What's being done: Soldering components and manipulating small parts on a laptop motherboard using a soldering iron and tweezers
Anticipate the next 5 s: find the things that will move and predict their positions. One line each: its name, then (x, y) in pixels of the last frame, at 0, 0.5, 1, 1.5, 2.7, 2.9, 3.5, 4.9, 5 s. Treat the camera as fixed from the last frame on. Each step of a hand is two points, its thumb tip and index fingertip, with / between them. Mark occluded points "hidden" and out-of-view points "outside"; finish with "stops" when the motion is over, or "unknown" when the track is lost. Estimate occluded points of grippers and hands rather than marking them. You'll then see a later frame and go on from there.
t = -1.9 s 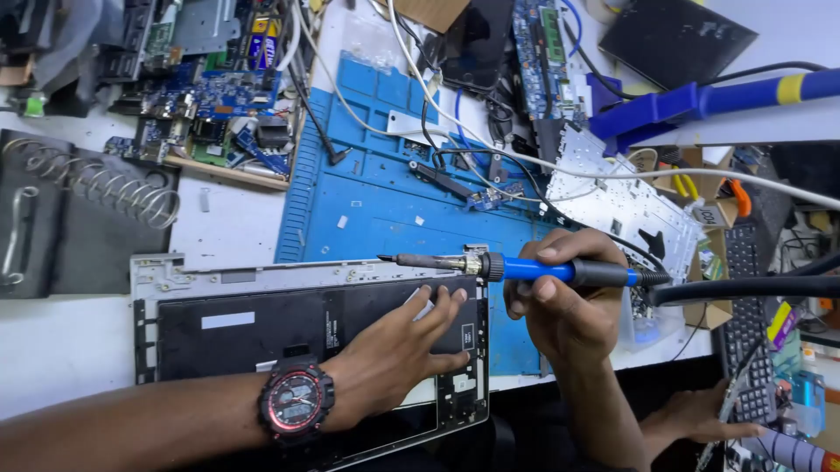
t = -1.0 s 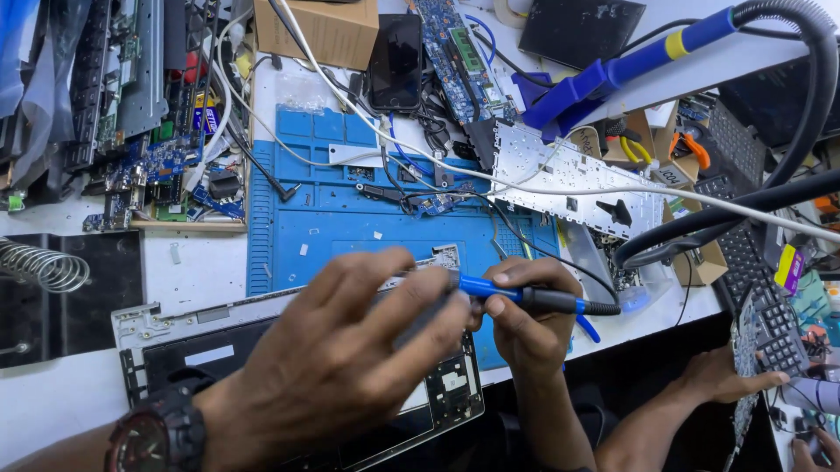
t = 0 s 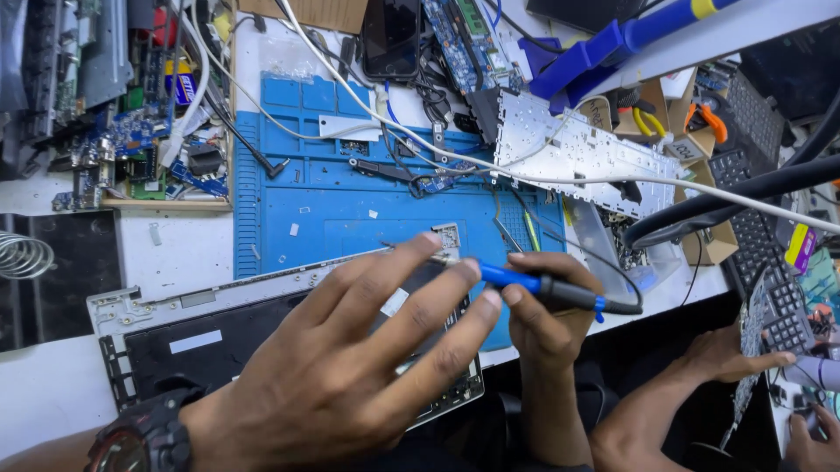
blue and black soldering iron: (514, 279) (561, 266) (547, 251) (553, 285) (521, 259) (515, 256) (510, 257) (526, 269) (517, 266)
left hand: (460, 350)/(491, 302) (405, 354)/(448, 312) (398, 345)/(447, 305) (400, 343)/(447, 297) (412, 335)/(441, 284) (413, 338)/(440, 284) stops
right hand: (512, 292)/(523, 262) (584, 246)/(570, 253) (524, 245)/(547, 246) (566, 269)/(548, 277) (502, 265)/(506, 256) (507, 262)/(504, 253) (498, 261)/(497, 252) (533, 274)/(514, 264) (521, 264)/(509, 260)

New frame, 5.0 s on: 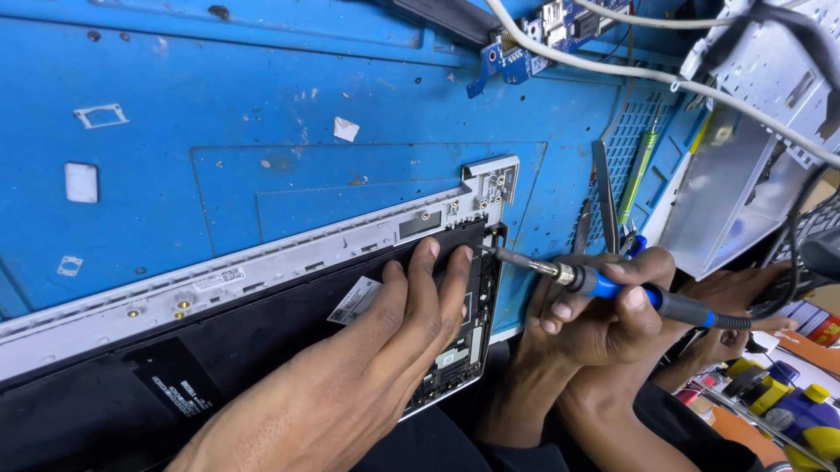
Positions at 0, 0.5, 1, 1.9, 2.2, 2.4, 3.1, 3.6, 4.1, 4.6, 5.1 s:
blue and black soldering iron: (617, 291) (615, 319) (587, 389) (563, 373) stops
left hand: (413, 397)/(460, 292) (416, 398)/(457, 291) (396, 396)/(445, 291) (399, 395)/(452, 286) (397, 399)/(451, 289) (394, 400)/(454, 290) (409, 394)/(452, 287) (418, 393)/(455, 287) (416, 383)/(433, 275) (422, 389)/(446, 278) (424, 383)/(445, 275)
right hand: (623, 284)/(606, 275) (664, 348)/(617, 298) (580, 391)/(599, 372) (571, 385)/(577, 354) (563, 377)/(573, 352) (562, 378)/(574, 355) (553, 370)/(569, 353) stops

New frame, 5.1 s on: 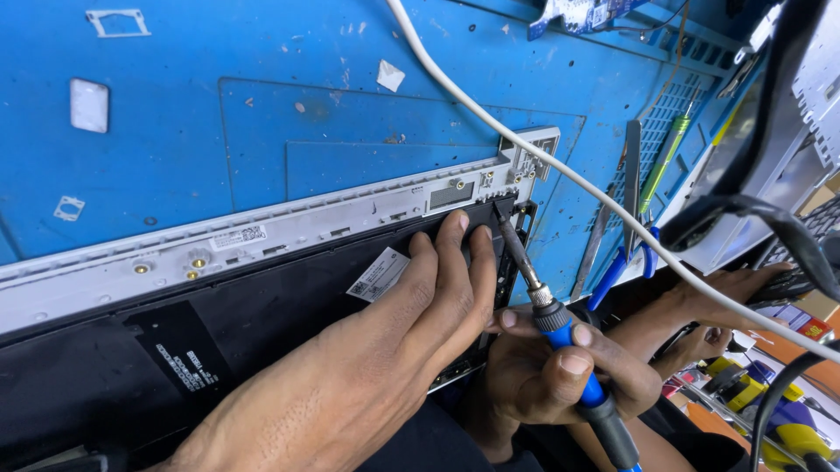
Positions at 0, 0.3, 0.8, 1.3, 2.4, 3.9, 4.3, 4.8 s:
blue and black soldering iron: (575, 359) (576, 361) (652, 418) (756, 416) (639, 328) (610, 327) (632, 353) (627, 352)
silver and black laptop chassis: (199, 371) (199, 371) (199, 371) (199, 371) (216, 387) outside stops
left hand: (438, 366)/(464, 257) (432, 372)/(473, 264) (437, 351)/(502, 253) (386, 349)/(515, 290) outside unknown
right hand: (579, 354)/(590, 343) (576, 341)/(582, 327) (631, 403)/(635, 374) (771, 407)/(756, 383) (617, 295)/(558, 289) (589, 299)/(530, 302) (636, 314)/(592, 356) (628, 308)/(592, 355)

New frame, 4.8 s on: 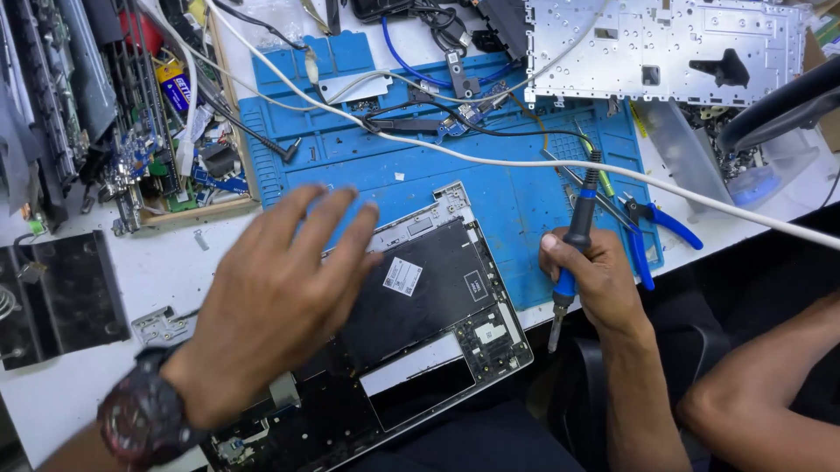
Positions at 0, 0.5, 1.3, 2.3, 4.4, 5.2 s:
blue and black soldering iron: (571, 266) (588, 249) (557, 297) (590, 464) hidden outside
left hand: (377, 255)/(366, 210) (311, 129)/(343, 125) (340, 134)/(387, 81) (415, 354)/(397, 331) unknown
right hand: (544, 236)/(557, 280) (571, 220)/(575, 264) (518, 290)/(562, 310) outside/(555, 471) outside/(547, 417) (775, 122)/(819, 133)

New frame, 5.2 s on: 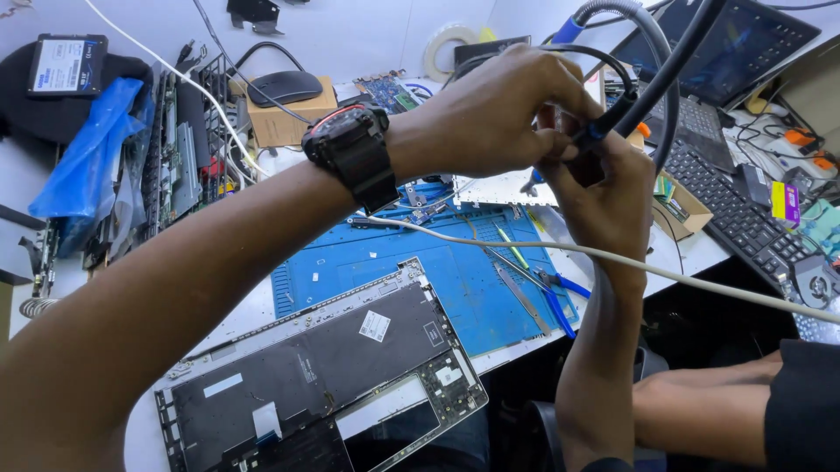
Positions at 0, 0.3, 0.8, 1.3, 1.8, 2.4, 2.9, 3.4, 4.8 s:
blue and black soldering iron: (567, 151) (561, 235) (507, 332) (496, 300) (503, 304) (485, 301) (486, 311) (476, 316) (480, 308)
left hand: (573, 140)/(589, 135) (506, 127)/(515, 94) (396, 377)/(394, 340) (408, 360)/(426, 311) (411, 360)/(432, 312) (407, 354)/(433, 314) (406, 351)/(432, 314) (407, 349)/(428, 311) (399, 356)/(428, 311)
right hand: (534, 152)/(554, 156) (548, 210)/(549, 211) (513, 342)/(520, 324) (502, 296)/(495, 292) (485, 299)/(492, 303) (480, 301)/(483, 296) (478, 310)/(481, 303) stops

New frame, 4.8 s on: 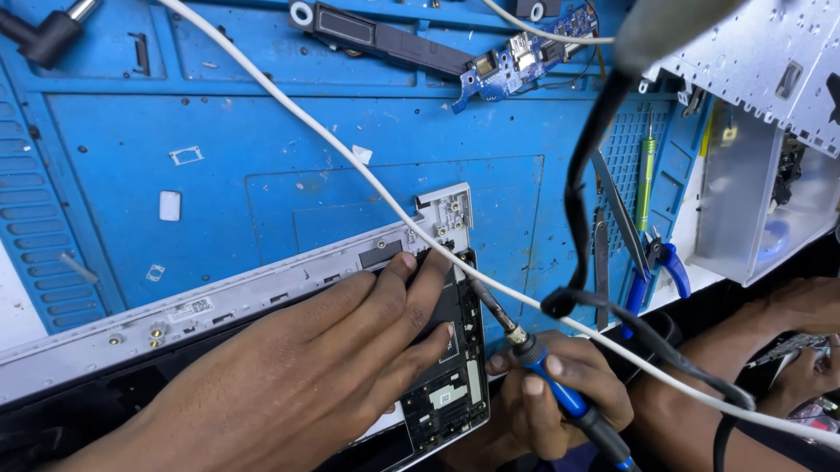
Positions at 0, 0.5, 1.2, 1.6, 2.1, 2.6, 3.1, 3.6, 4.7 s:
blue and black soldering iron: (556, 387) (546, 383) (542, 382) (540, 382) (539, 386) (533, 385) (553, 388) (578, 400) (578, 407)
left hand: (373, 423)/(450, 342) (379, 415)/(446, 338) (377, 421)/(444, 338) (378, 414)/(446, 334) (379, 421)/(448, 332) (381, 421)/(446, 329) (385, 400)/(441, 310) (423, 339)/(400, 300) (410, 408)/(465, 335)
right hand: (536, 375)/(549, 363) (524, 370)/(534, 363) (519, 371)/(529, 363) (519, 373)/(529, 364) (515, 376)/(528, 370) (508, 376)/(520, 369) (536, 367)/(539, 378) (555, 383)/(560, 391) (558, 400)/(565, 392)

